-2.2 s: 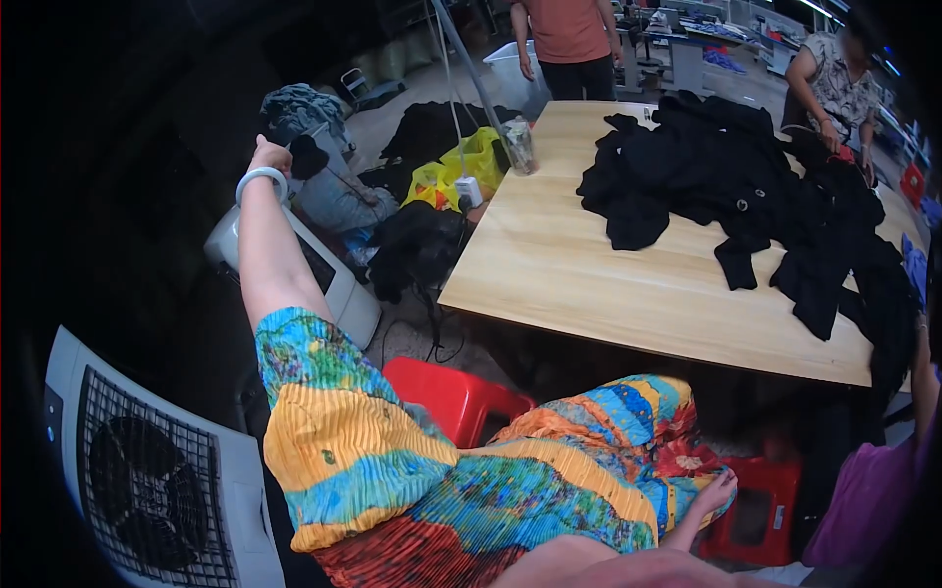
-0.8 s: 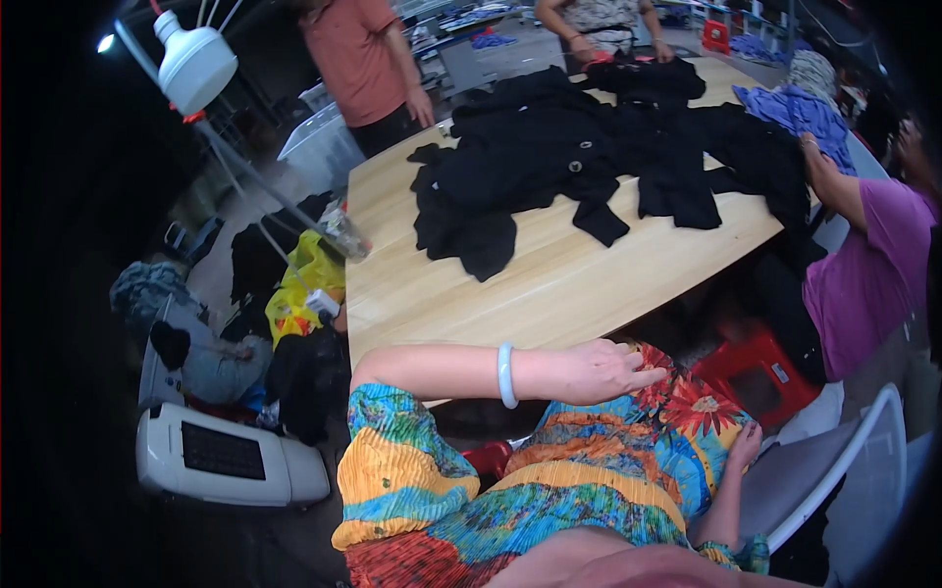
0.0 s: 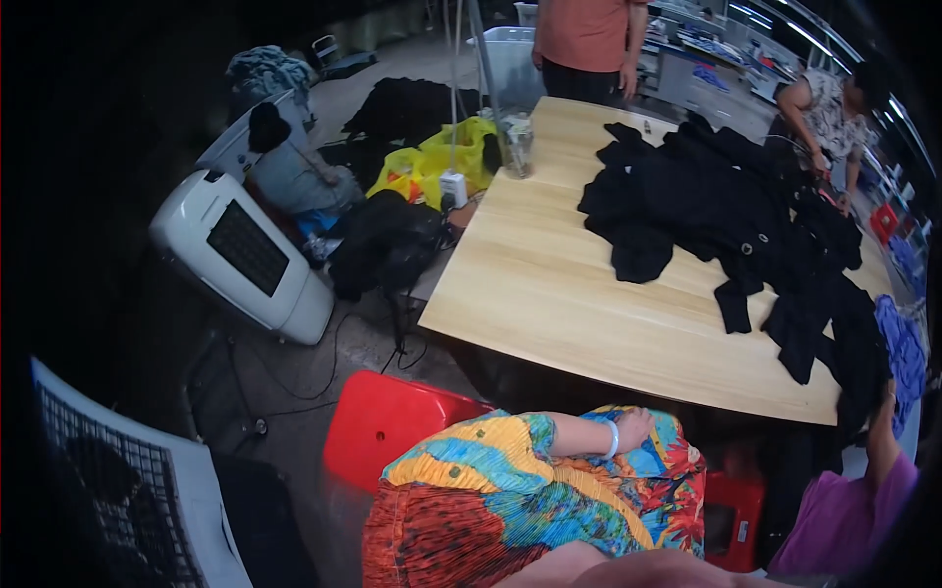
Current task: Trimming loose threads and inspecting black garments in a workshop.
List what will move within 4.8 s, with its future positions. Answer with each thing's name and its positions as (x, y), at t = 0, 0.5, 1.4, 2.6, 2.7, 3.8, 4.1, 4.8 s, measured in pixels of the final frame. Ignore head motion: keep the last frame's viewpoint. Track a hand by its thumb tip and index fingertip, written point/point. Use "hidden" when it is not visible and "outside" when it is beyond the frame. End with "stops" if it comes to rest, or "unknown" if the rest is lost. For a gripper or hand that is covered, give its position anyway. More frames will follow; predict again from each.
small black thread snips: hidden hidden (664, 554) (882, 357) hidden hidden hidden hidden
left hand: (636, 436)/(640, 422) (628, 433)/(629, 429) (584, 480)/(586, 477) (613, 479)/(635, 465) (602, 463)/(624, 439) (595, 453)/(615, 424) (590, 453)/(609, 424) unknown
right hand: (679, 547)/(694, 538) (678, 545)/(680, 542) (652, 553)/(655, 552) (879, 366)/(885, 351) (915, 316)/(919, 302) (896, 367)/(899, 354) (900, 316)/(903, 321) (770, 440)/(781, 411)

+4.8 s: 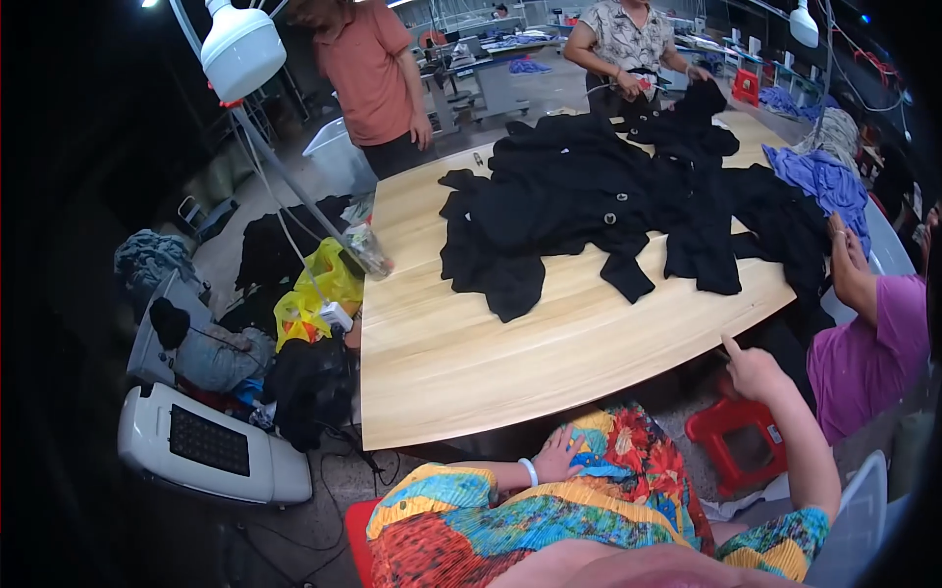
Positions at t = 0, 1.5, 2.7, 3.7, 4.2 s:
right hand: (733, 368)/(730, 336) (740, 491)/(744, 485) (742, 498)/(743, 491) (742, 499)/(744, 497) (742, 504)/(740, 504)

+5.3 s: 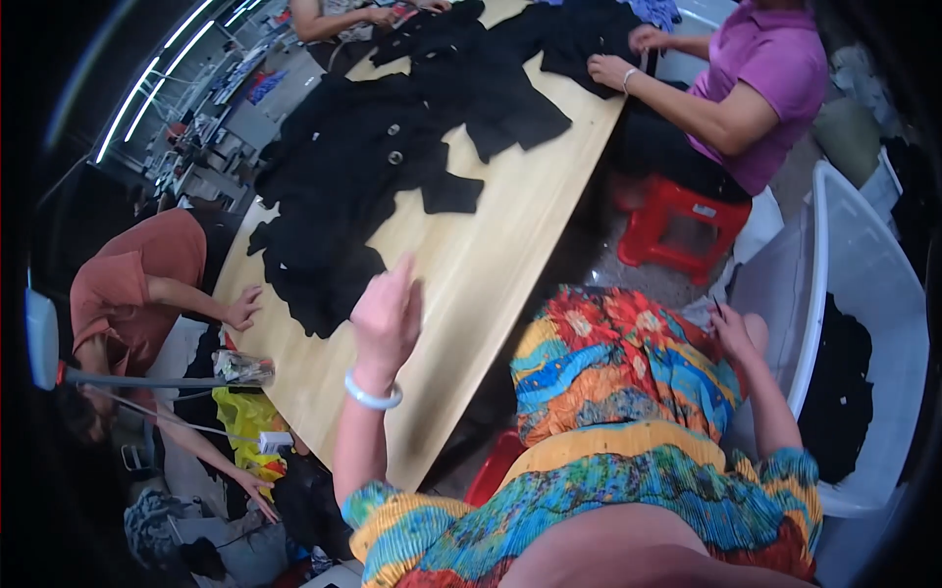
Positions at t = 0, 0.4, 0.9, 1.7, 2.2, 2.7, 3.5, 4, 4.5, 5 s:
black buttoned cardigan: (839, 390) (839, 390) (839, 390) (839, 390) (836, 382) (818, 314) (696, 331) (682, 330) (650, 352) (579, 347)
small black thread snips: (720, 310) (722, 319) (808, 359) (837, 449) (869, 410) (789, 285) (822, 366) (839, 332) (728, 265) (704, 262)
left hand: (414, 284)/(411, 253) (466, 10)/outside (607, 363)/(641, 344) (801, 393)/(810, 385) (807, 391)/(816, 383) (790, 320)/(786, 319) (505, 311)/(546, 246) (414, 299)/(423, 262) (603, 378)/(594, 313) (535, 340)/(558, 326)
right hand: (712, 312)/(707, 311) (715, 323)/(709, 317) (803, 359)/(796, 346) (839, 439)/(839, 461) (864, 399)/(862, 406) (781, 314)/(776, 310) (813, 378)/(822, 350) (828, 340)/(826, 327) (719, 313)/(710, 301) (687, 275)/(684, 276)

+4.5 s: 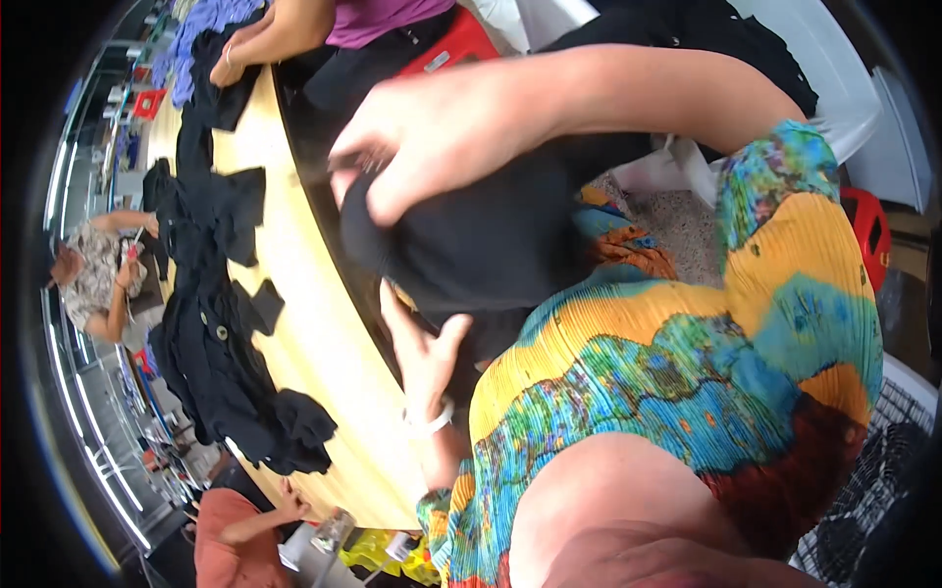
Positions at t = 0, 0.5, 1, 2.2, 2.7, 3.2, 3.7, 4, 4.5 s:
black buttoned cardigan: (478, 243) (443, 292) (443, 316) (336, 395) (483, 283) (470, 299) (479, 292) stops
small black thread snips: (336, 165) (430, 121) (441, 196) (380, 181) (450, 222) (410, 264) (419, 255) (425, 257) (434, 259)
left hand: (462, 312)/(395, 278) (380, 351)/(387, 318) (411, 370)/(415, 355) (287, 565)/(244, 518) (495, 387)/(492, 390) (428, 348)/(395, 310) (416, 338)/(390, 313) (433, 318)/(407, 310) (425, 316)/(420, 316)
right hand: (382, 213)/(380, 203) (425, 152)/(436, 149) (439, 218)/(446, 210) (388, 244)/(378, 223) (462, 249)/(464, 243) (408, 286)/(411, 295) (427, 288)/(434, 280) (431, 284)/(432, 277) (437, 285)/(439, 277)

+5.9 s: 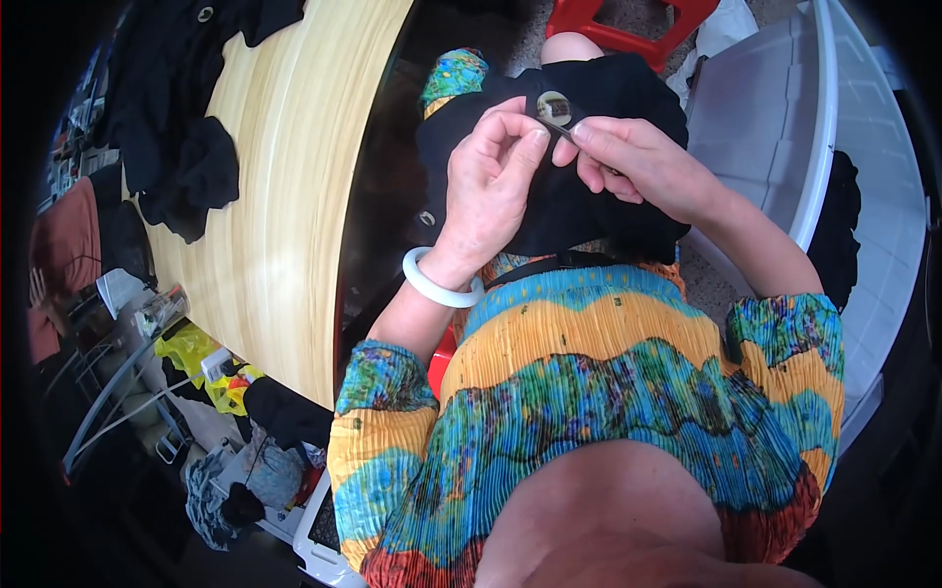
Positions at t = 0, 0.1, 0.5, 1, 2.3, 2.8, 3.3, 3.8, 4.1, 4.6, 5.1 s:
black buttoned cardigan: (567, 176) (567, 177) (573, 178) (571, 171) (575, 191) (580, 197) (574, 201) (556, 185) (561, 192) (574, 190) (588, 194)
small black thread snips: (562, 131) (560, 130) (611, 88) (632, 50) (568, 91) (548, 105) (547, 100) (579, 72) (551, 91) (539, 93) (533, 98)
left hand: (539, 131)/(543, 130) (529, 127)/(534, 124) (491, 84)/(506, 77) (491, 165)/(512, 110) (514, 171)/(504, 156) (526, 180)/(503, 157) (466, 132)/(476, 138) (470, 199)/(480, 143) (476, 178)/(480, 125) (481, 172)/(476, 151) (513, 184)/(502, 148)
right hand: (580, 128)/(567, 164) (581, 129)/(567, 161) (589, 125)/(571, 90) (616, 79)/(617, 70) (540, 139)/(528, 106) (545, 155)/(510, 105) (563, 146)/(516, 105) (577, 98)/(552, 73) (548, 135)/(492, 89) (527, 148)/(495, 102) (521, 153)/(492, 113)

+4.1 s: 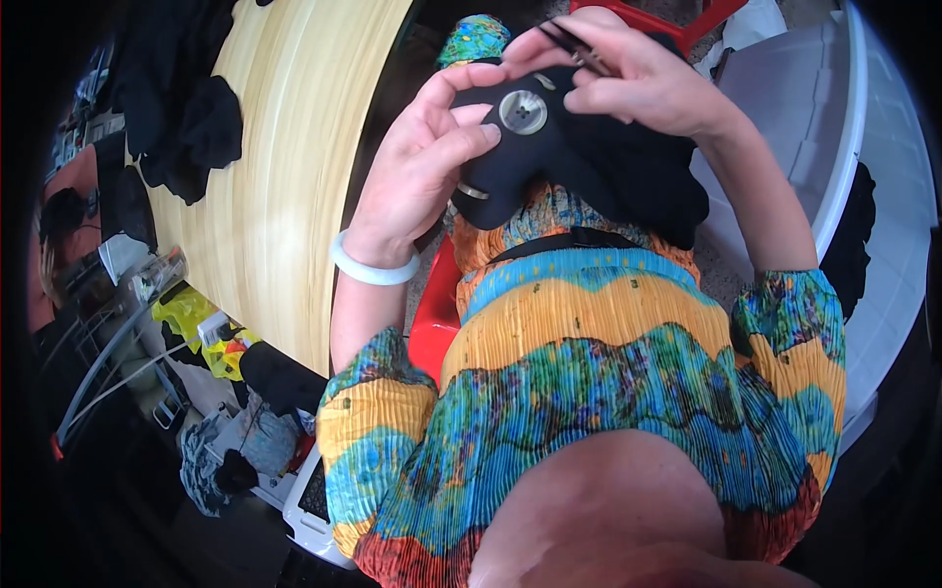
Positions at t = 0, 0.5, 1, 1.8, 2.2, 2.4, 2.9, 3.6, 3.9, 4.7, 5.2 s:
black buttoned cardigan: (581, 151) (594, 151) (610, 156) (600, 146) (602, 148) (601, 148) (591, 158) (590, 154) (589, 156) (586, 158) (602, 163)
small black thread snips: (578, 50) (565, 52) (559, 56) (586, 22) (563, 22) (561, 20) (558, 66) (555, 62) (555, 70) (536, 107) (546, 93)
left hand: (495, 129)/(503, 77) (500, 125)/(496, 104) (532, 140)/(524, 100) (481, 149)/(513, 130) (519, 246)/(542, 148) (517, 238)/(529, 140) (508, 163)/(485, 83) (518, 142)/(499, 113) (511, 122)/(501, 104) (494, 93)/(501, 94) (483, 102)/(496, 106)
right hand: (573, 93)/(518, 43) (550, 104)/(518, 58) (543, 108)/(516, 68) (586, 56)/(547, 42) (570, 57)/(527, 44) (557, 49)/(521, 42) (557, 99)/(506, 59) (534, 90)/(511, 74) (537, 98)/(518, 87) (560, 107)/(550, 127) (571, 93)/(558, 122)

